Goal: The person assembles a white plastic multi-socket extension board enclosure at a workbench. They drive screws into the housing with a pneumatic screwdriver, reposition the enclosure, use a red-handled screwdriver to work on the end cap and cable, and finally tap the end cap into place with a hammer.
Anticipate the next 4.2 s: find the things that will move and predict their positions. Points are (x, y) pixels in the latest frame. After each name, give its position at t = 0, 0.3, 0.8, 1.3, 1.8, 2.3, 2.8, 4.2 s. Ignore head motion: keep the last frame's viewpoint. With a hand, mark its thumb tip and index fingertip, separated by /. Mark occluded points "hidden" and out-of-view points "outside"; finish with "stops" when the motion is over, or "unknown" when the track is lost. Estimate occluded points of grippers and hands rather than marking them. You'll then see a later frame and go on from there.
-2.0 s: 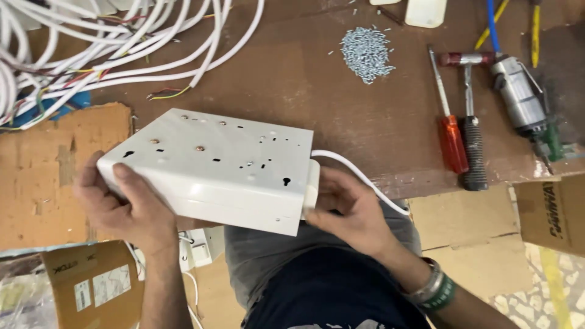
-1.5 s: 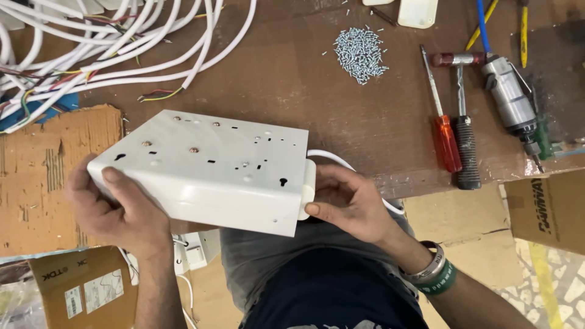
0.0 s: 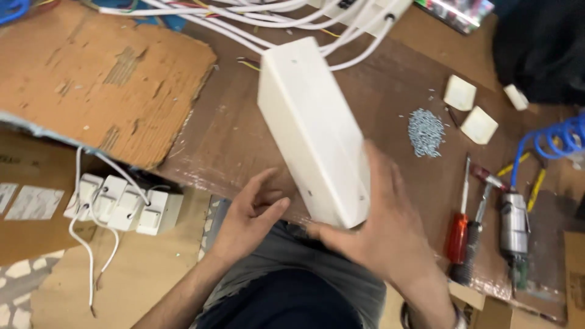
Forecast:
white box enclosure with cable and end cap: (314, 133) (341, 155) (361, 185) (350, 164) (346, 168) (166, 274) (199, 237) (171, 220)
left hand: (286, 206)/(278, 171) (270, 191)/(274, 167) (328, 248)/(301, 171) (276, 199)/(300, 190) (275, 235)/(277, 194) outside/(140, 304) (178, 256)/(197, 251) (166, 248)/(177, 240)
right hand: (324, 223)/(371, 144) (394, 203)/(392, 178) (428, 218)/(414, 210) (421, 219)/(404, 158) (407, 226)/(396, 171) outside outside (90, 283)/outside

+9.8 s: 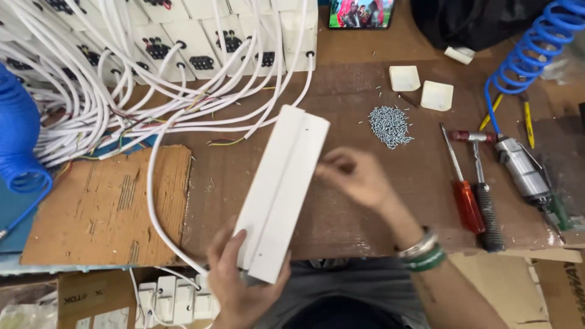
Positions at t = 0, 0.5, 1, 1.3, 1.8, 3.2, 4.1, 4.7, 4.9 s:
white box enclosure with cable: (282, 192) (277, 189) (282, 193) (304, 198) (303, 193) (314, 199) (320, 210) (315, 212) (314, 211)
red-tipped hammer with black grip: (481, 181) (481, 181) (481, 181) (481, 181) (481, 181) (481, 181) (518, 208) (444, 230) (450, 225)
left hand: (284, 256)/(232, 228) (278, 261)/(224, 224) (156, 196)/(198, 142) (187, 162)/(234, 127) (200, 162)/(240, 140) (344, 219)/(293, 178) (381, 232)/(333, 176) stops
right hand: (319, 176)/(322, 165) (321, 90)/(284, 101) (443, 177)/(376, 157) (437, 134)/(363, 118) (431, 162)/(373, 143) (427, 173)/(390, 173) (496, 207)/(492, 215) (432, 232)/(429, 257) (445, 224)/(429, 254)

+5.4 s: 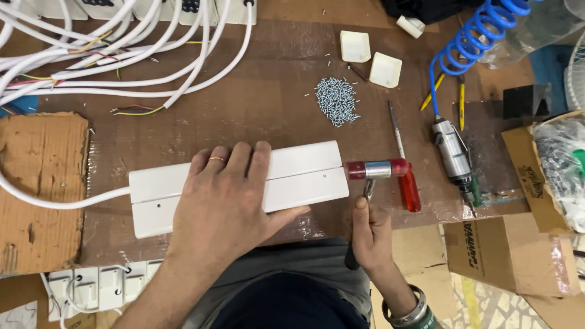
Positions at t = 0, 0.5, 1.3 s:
red-tipped hammer with black grip: (366, 201) (394, 209) (345, 236)
right hand: (359, 201)/(354, 230) (383, 214)/(357, 216) (337, 248)/(332, 259)

